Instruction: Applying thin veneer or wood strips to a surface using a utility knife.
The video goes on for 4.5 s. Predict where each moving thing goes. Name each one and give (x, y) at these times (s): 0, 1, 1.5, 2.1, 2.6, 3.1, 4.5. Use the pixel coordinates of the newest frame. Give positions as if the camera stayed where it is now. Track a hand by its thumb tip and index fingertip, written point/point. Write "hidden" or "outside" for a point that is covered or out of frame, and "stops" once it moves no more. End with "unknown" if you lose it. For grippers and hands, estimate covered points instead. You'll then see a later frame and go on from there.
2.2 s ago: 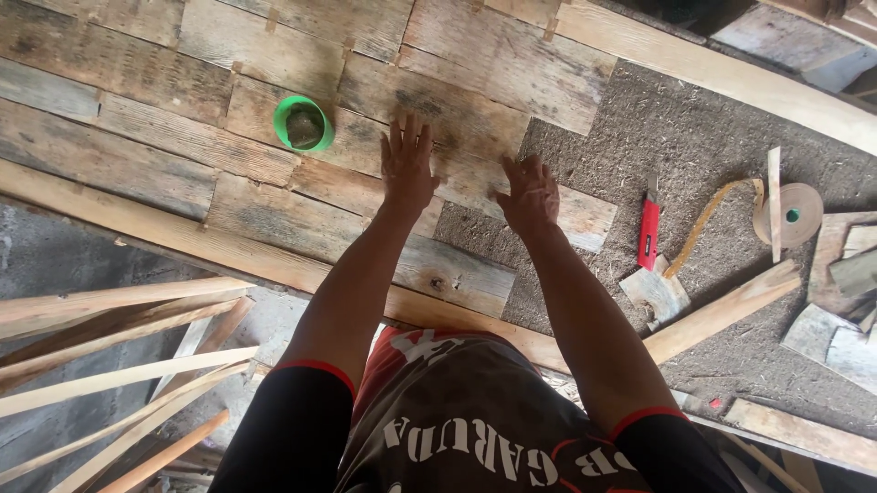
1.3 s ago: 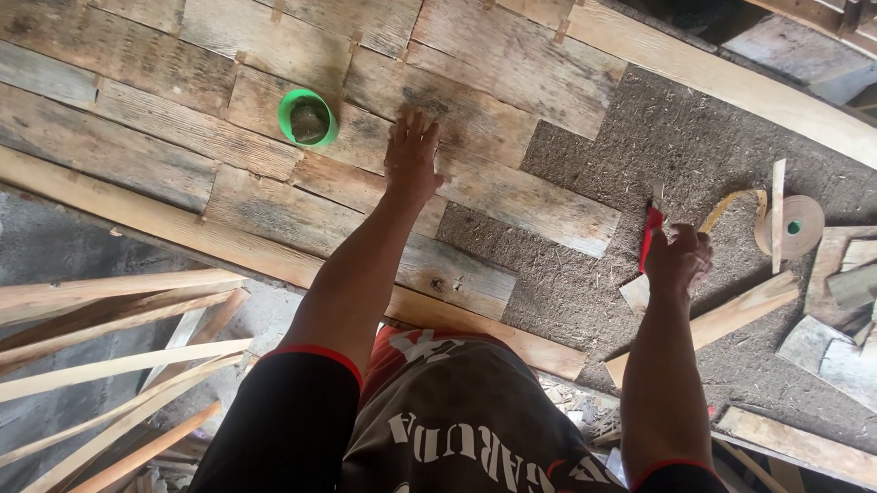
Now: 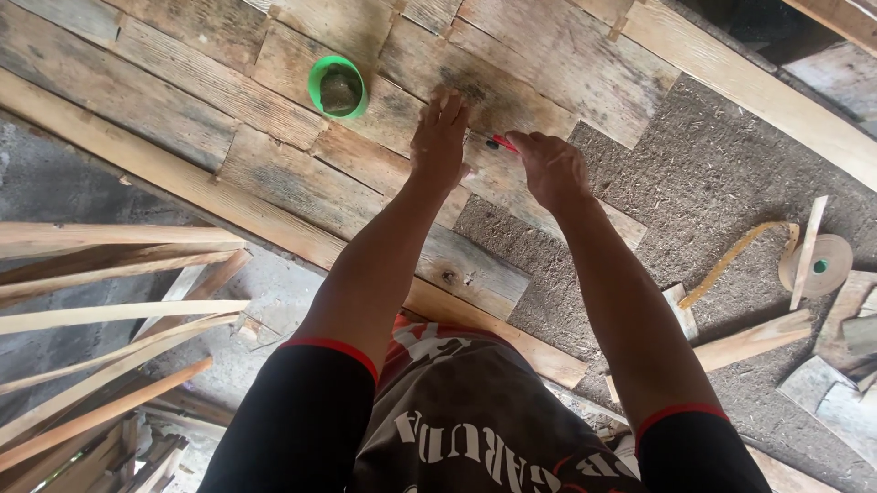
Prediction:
red utility knife: (504, 142) (507, 139) (502, 142) (498, 140) (519, 151) (525, 153) (556, 168)
left hand: (469, 172)/(463, 101) (468, 169)/(464, 101) (468, 170)/(463, 100) (468, 171)/(464, 101) (469, 171)/(463, 100) (465, 165)/(485, 111) (465, 163)/(486, 113)
right hand: (527, 152)/(509, 136) (537, 151)/(512, 131) (531, 152)/(508, 138) (531, 152)/(505, 134) (554, 167)/(526, 144) (554, 164)/(530, 149) (581, 179)/(555, 162)

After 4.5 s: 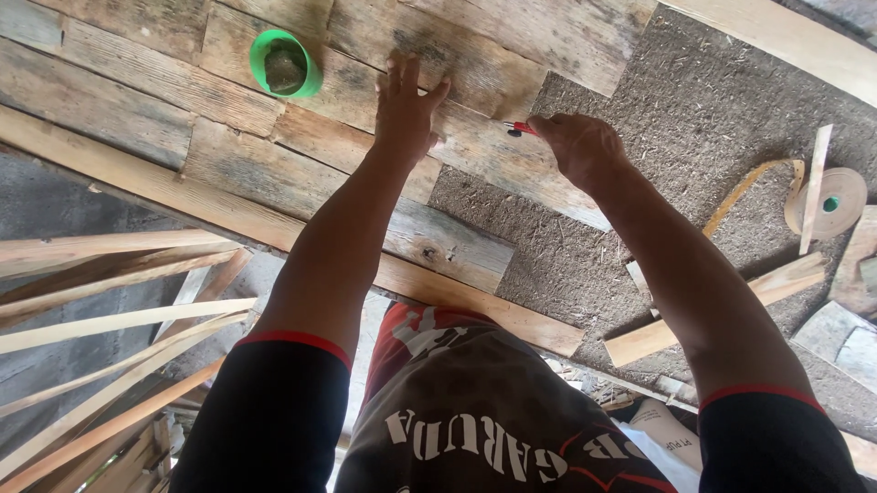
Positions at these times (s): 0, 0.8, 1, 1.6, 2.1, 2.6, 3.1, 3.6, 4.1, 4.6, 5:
red utility knife: (525, 129) (545, 138) (546, 139) (551, 140) (561, 146) (566, 147) (565, 149) (584, 161) (596, 161) (655, 184) (689, 191)
right hand: (558, 138)/(529, 123) (578, 145)/(549, 132) (579, 146)/(552, 134) (589, 147)/(556, 133) (596, 152)/(563, 137) (603, 160)/(568, 142) (603, 163)/(573, 148) (620, 173)/(585, 152) (638, 175)/(601, 158) (691, 203)/(659, 179) (723, 203)/(690, 189)

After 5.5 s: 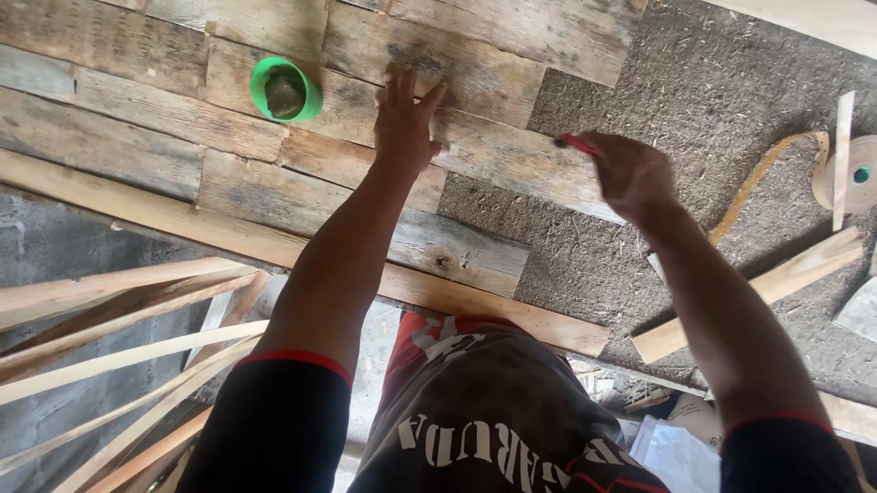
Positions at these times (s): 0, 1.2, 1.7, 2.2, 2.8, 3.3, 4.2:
red utility knife: (580, 144) (486, 122) (513, 129) (537, 135) (580, 153) (681, 176) (733, 190)
right hand: (590, 143)/(575, 135) (534, 126)/(506, 111) (558, 134)/(535, 125) (583, 139)/(556, 128) (620, 154)/(594, 145) (702, 181)/(682, 171) (573, 136)/(571, 145)

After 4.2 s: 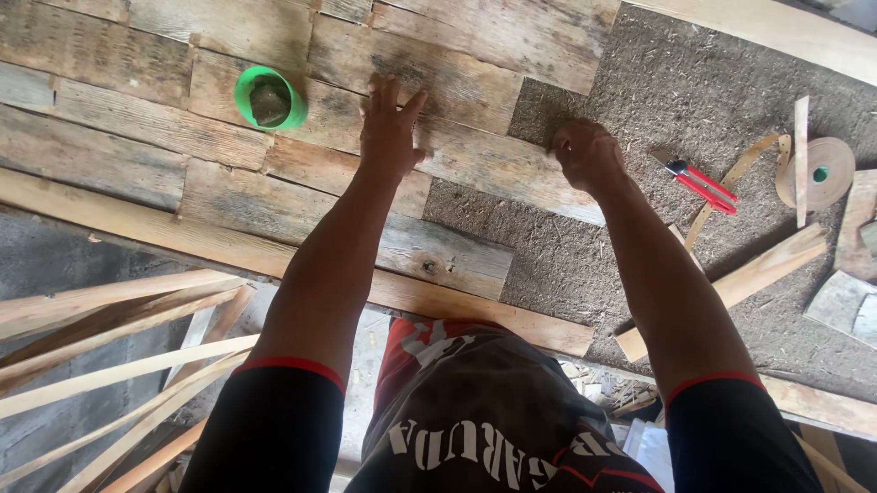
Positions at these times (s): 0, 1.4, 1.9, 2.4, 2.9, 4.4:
weathered rectangular veneer piece: (519, 171) (519, 171) (519, 171) (530, 161) (528, 163) (538, 159)
thin veneer sliver: (559, 148) hidden (790, 178) stops
left hand: (427, 160)/(424, 91) (428, 158)/(423, 89) (428, 155)/(420, 85) (425, 171)/(406, 126) (420, 203)/(395, 151) (428, 205)/(417, 152)
right hand: (556, 144)/(554, 153) (664, 199)/(661, 204) (712, 253)/(723, 246) (602, 218)/(650, 200) (595, 214)/(634, 194) (626, 201)/(640, 184)

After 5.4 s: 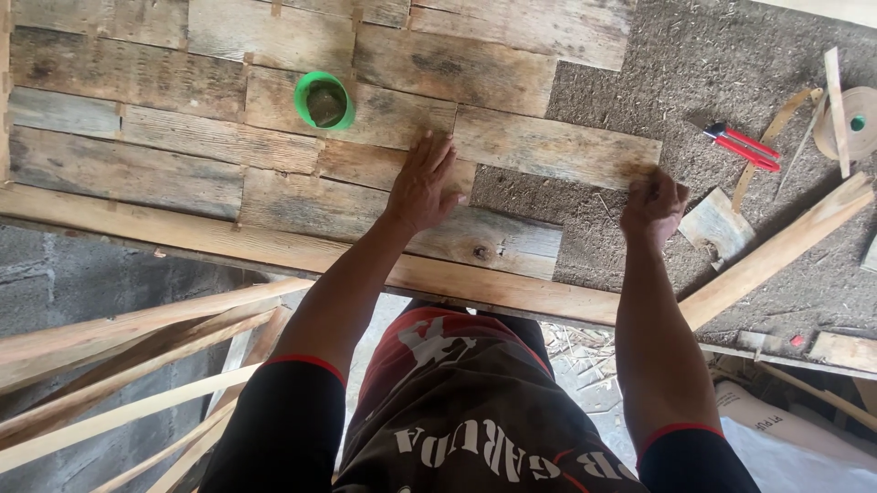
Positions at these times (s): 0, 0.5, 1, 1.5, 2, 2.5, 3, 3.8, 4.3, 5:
roll of brown paper tape: (852, 123) (852, 123) (852, 123) (852, 123) (852, 123) (852, 123) (875, 117) hidden hidden (827, 192)
narrow pale wood strip: (837, 112) (837, 112) (837, 112) (837, 112) (837, 112) (837, 112) (852, 97) hidden hidden outside
left hand: (464, 196)/(451, 145) (454, 217)/(434, 175) (452, 237)/(428, 193) (449, 242)/(430, 204) (450, 273)/(430, 239) (455, 297)/(429, 269) (457, 317)/(423, 293) (461, 315)/(428, 293) (478, 290)/(444, 261) (638, 243)/(621, 206)
right hand: (642, 180)/(651, 173) (597, 221)/(595, 213) (552, 259)/(566, 233) (579, 284)/(591, 261) (711, 279)/(718, 270) (805, 170)/(844, 152) (828, 149)/(872, 113) outside unknown

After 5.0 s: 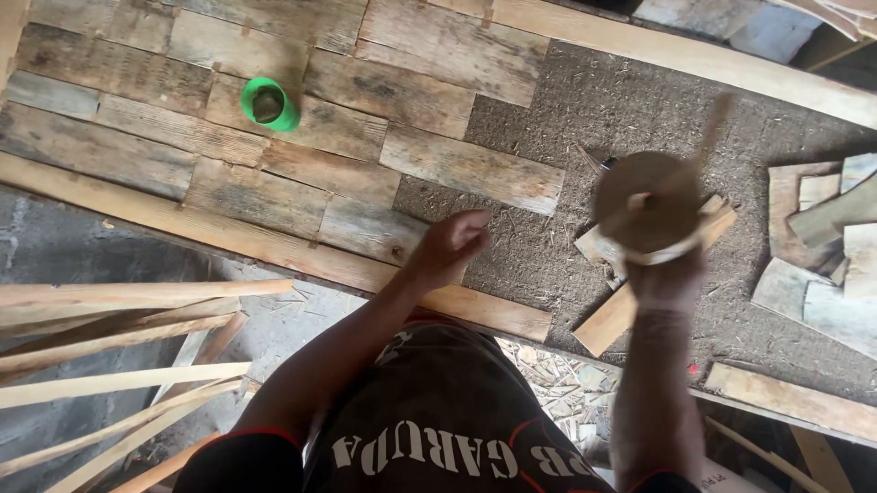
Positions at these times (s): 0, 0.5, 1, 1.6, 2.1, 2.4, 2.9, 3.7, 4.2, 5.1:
red utility knife: (604, 162) (604, 162) (604, 162) (604, 162) (604, 162) (604, 162) (604, 162) (604, 162) (604, 162) (637, 164)
roll of brown paper tape: (645, 203) (472, 232) (430, 212) (367, 214) (324, 224) (286, 211) (234, 184) (221, 191) (220, 181) (220, 181)
narrow pale wood strip: (704, 157) (503, 226) (553, 219) (633, 260) (633, 260) (633, 260) (633, 260) (633, 260) (633, 260) hidden
left hand: (488, 236)/(485, 210) (458, 237)/(457, 230) (412, 222)/(414, 219) (348, 223)/(348, 208) (295, 226)/(306, 219) (260, 216)/(265, 214) (214, 185)/(217, 195) (217, 202)/(188, 199) (320, 226)/(320, 215) (322, 223)/(324, 216)
right hand: (704, 218)/(670, 191) (520, 236)/(509, 232) (565, 235)/(563, 224) (492, 236)/(515, 189) (359, 240)/(353, 241) (320, 249)/(320, 265) (410, 249)/(413, 254) (332, 219)/(337, 218) (328, 211)/(333, 212) (651, 185)/(662, 167)

